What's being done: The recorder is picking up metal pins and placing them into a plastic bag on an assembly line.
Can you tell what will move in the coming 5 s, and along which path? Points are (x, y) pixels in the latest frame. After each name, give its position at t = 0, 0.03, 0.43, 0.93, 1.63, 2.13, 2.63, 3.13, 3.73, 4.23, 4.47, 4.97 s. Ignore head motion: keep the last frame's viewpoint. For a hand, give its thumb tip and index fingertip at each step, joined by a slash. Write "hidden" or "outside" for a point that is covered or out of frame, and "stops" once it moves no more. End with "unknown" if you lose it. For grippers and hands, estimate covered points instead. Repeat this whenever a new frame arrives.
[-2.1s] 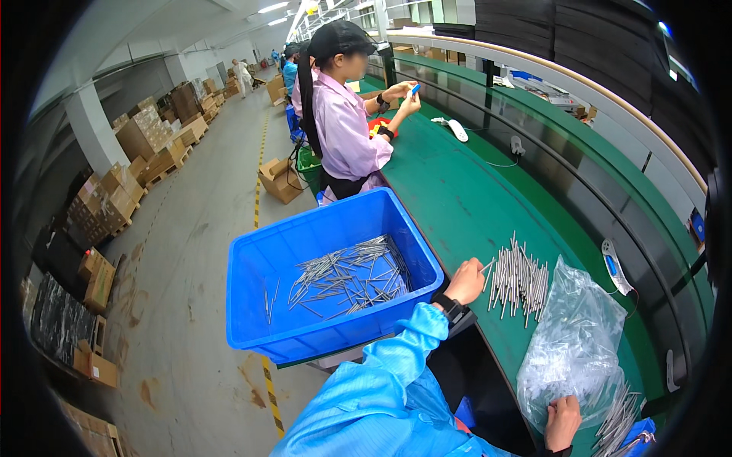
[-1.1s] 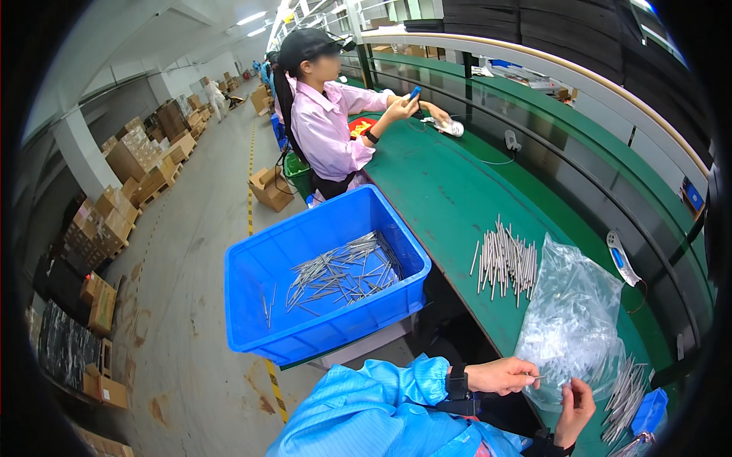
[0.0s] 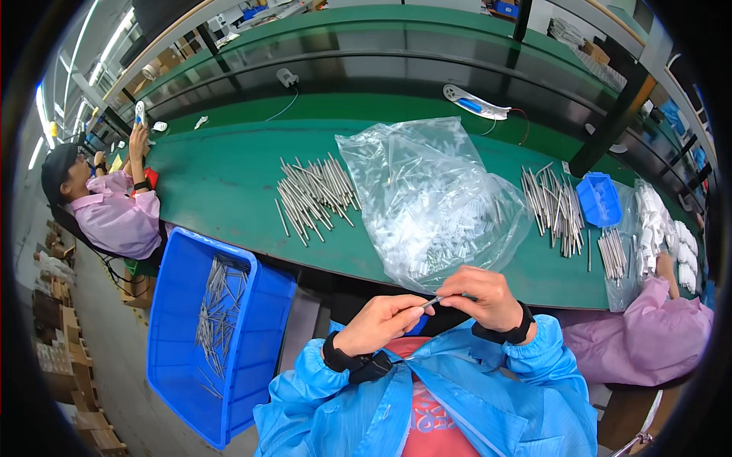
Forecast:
thin metal pin: (427, 304) (427, 304) (423, 310) (423, 309) (417, 309) (387, 291) (390, 291) (437, 295) (441, 306) stops
small clear plastic cap: (437, 299) (437, 299) (431, 307) (430, 307) (422, 304) (418, 301) hidden hidden hidden hidden hidden hidden
left hand: (421, 310)/(433, 311) (421, 310)/(433, 311) (421, 312)/(430, 310) (418, 314)/(424, 312) (417, 315)/(415, 312) (373, 287)/(382, 285) (390, 285)/(404, 284) (434, 299)/(441, 300) (433, 311)/(442, 316) (431, 311)/(434, 313) (431, 311)/(434, 309) (431, 309)/(433, 304)
right hand: (445, 302)/(442, 292) (446, 302)/(442, 293) (439, 311)/(435, 298) (438, 312)/(436, 300) (429, 313)/(428, 304) (454, 278)/(454, 269) (451, 268)/(452, 261) (462, 287)/(460, 277) (456, 304)/(453, 295) (447, 311)/(444, 297) stops

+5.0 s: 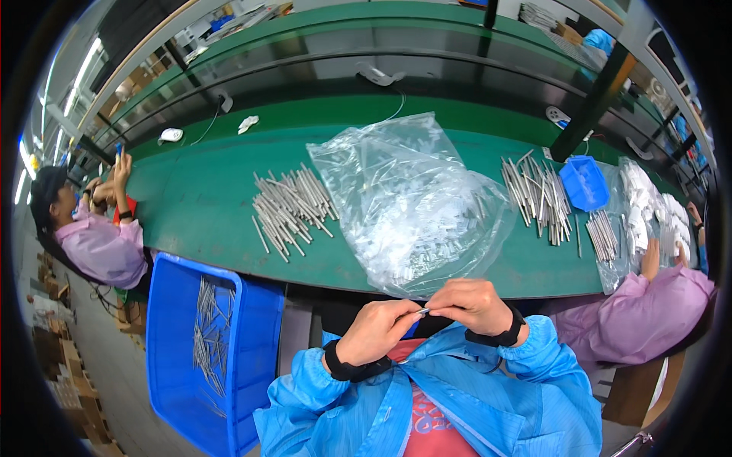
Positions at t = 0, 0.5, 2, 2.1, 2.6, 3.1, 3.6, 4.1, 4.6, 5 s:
thin metal pin: (422, 312) (432, 324) hidden hidden hidden hidden hidden hidden hidden hidden
thin metal pin: (260, 234) (260, 234) (247, 233) (250, 236) (328, 258) (368, 270) (405, 282) (411, 283) (421, 292) (423, 305)
left hand: (417, 316)/(418, 310) (427, 329)/(428, 322) (248, 243)/(244, 246) (254, 246)/(250, 247) (332, 269)/(331, 256) (370, 279)/(370, 271) (404, 289)/(406, 285) (406, 292)/(410, 289) (412, 303)/(419, 300) (410, 311)/(420, 314)
right hand: (434, 313)/(432, 305) (443, 330)/(441, 323) (419, 269)/(417, 261) (419, 270)/(414, 261) (422, 253)/(426, 249) (433, 247)/(433, 241) (453, 251)/(450, 248) (452, 263)/(452, 259) (445, 280)/(446, 275) (445, 293)/(445, 287)

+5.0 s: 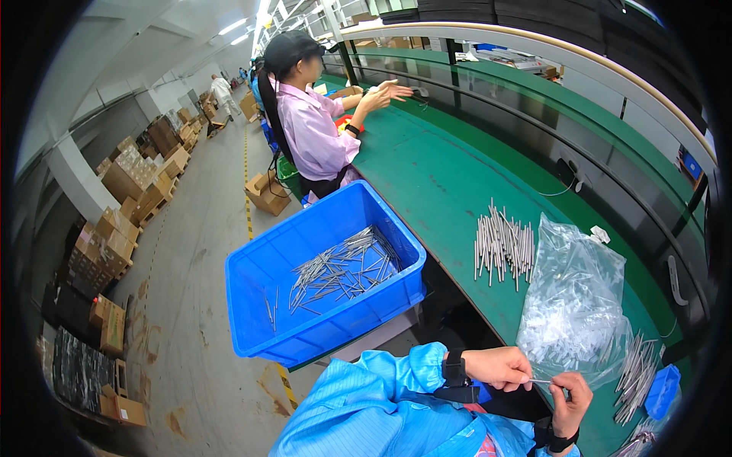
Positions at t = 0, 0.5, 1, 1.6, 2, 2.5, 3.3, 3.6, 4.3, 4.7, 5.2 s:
thin metal pin: (539, 382) (524, 373) (526, 381) (524, 377) (525, 378) (527, 382) (519, 381) (512, 357) (521, 352) (532, 369) (531, 375)
left hand: (526, 379)/(525, 387) (513, 373)/(519, 371) (515, 379)/(519, 385) (515, 378)/(521, 375) (516, 378)/(523, 377) (518, 380)/(521, 380) (513, 380)/(517, 381) (509, 357)/(517, 357) (514, 357)/(523, 357) (523, 372)/(532, 369) (523, 377)/(532, 374)
right hand: (552, 387)/(557, 382) (539, 384)/(544, 375) (540, 391)/(544, 381) (542, 388)/(544, 379) (542, 389)/(544, 380) (534, 390)/(539, 379) (526, 390)/(531, 380) (526, 386)/(534, 375) (548, 363)/(552, 359) (551, 379)/(556, 371) (548, 385)/(552, 379)

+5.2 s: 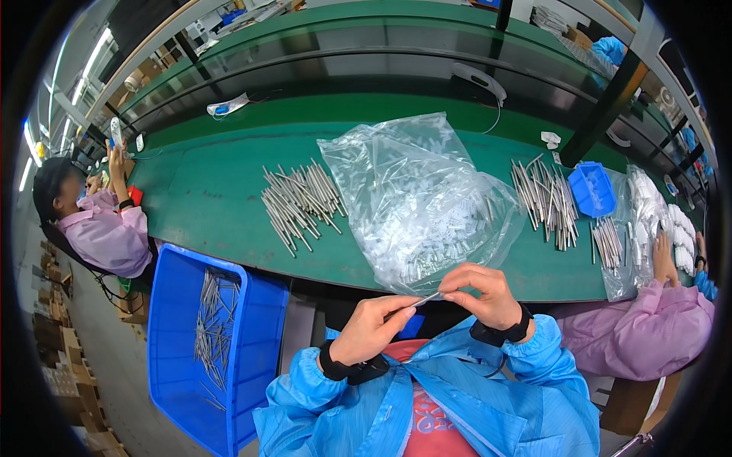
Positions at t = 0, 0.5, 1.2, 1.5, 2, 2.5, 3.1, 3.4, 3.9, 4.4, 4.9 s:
thin metal pin: (420, 302) (415, 305) (416, 309) (414, 309) (415, 309) (421, 309) (503, 283) (612, 250) hidden hidden hidden
left hand: (413, 311)/(422, 298) (408, 313)/(416, 299) (406, 319)/(416, 312) (409, 316)/(418, 302) (410, 317)/(418, 305) (412, 317)/(421, 304) (397, 297)/(400, 277) (293, 256)/(293, 247) (285, 230)/(275, 233) (283, 240)/(270, 229) (284, 244)/(270, 236)
right hand: (447, 297)/(446, 290) (443, 301)/(440, 293) (442, 305)/(438, 298) (435, 307)/(432, 298) (435, 309)/(432, 300) (439, 311)/(436, 298) (515, 294)/(517, 288) (614, 253)/(614, 252) (616, 250)/(618, 245) (430, 279)/(432, 268) (437, 269)/(434, 258)

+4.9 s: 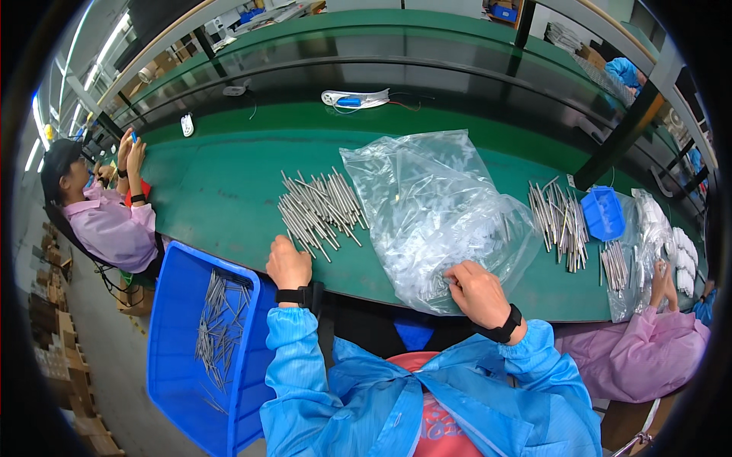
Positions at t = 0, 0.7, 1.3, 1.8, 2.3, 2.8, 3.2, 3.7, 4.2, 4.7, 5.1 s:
thin metal pin: (287, 236) (380, 292) (436, 307) (436, 310) (434, 315) (429, 314) (427, 314) (424, 316) (404, 308) (387, 305) (406, 300)
small clear plastic cap: hidden (455, 286) (455, 302) (451, 308) (450, 313) (445, 312) (439, 313) (439, 315) (432, 313) (413, 318) hidden
left hand: (299, 251)/(285, 242) (360, 301)/(370, 285) (418, 318)/(431, 304) (417, 321)/(429, 306) (420, 322)/(430, 312) (417, 321)/(426, 309) (418, 320)/(429, 308) (413, 323)/(425, 311) (401, 308)/(413, 305) (378, 297)/(391, 298) (404, 309)/(414, 306)
right hand: (453, 285)/(451, 275) (460, 287)/(462, 277) (460, 306)/(458, 296) (456, 311)/(454, 300) (456, 318)/(455, 306) (455, 314)/(453, 306) (447, 316)/(447, 309) (448, 318)/(446, 310) (439, 320)/(438, 310) (458, 286)/(459, 279) (458, 292)/(457, 285)

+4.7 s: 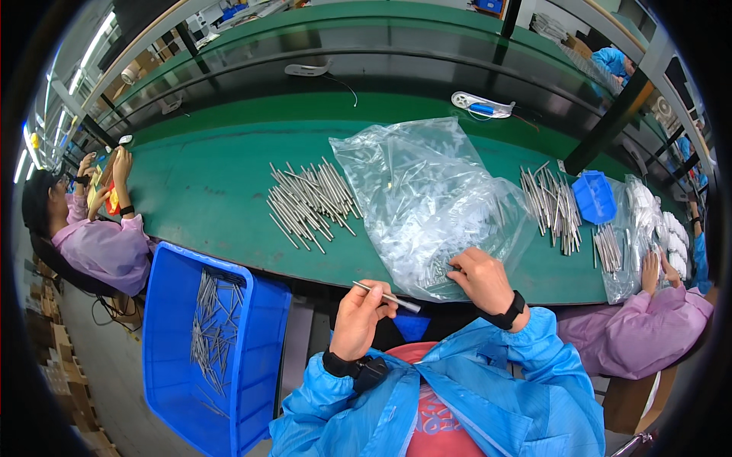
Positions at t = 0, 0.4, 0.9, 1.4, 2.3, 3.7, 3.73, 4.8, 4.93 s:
thin metal pin: (385, 295) (405, 289) (443, 302) (439, 309) (440, 316) hidden hidden hidden hidden
thin metal pin: (284, 232) (284, 232) (284, 232) (284, 232) hidden (276, 222) (276, 223) (429, 302) (430, 303)
left hand: (376, 288)/(389, 288) (403, 299)/(413, 295) (438, 311)/(441, 300) (437, 315)/(439, 305) (436, 324)/(437, 309) (278, 233)/(270, 231) (277, 235)/(269, 233) (416, 314)/(423, 301) (415, 315)/(422, 302)
right hand: (455, 273)/(455, 266) (456, 279)/(454, 272) (461, 297)/(457, 287) (454, 312)/(449, 299) (455, 322)/(455, 313) (452, 272)/(449, 265) (452, 271)/(447, 265) (457, 294)/(453, 286) (457, 297)/(454, 287)

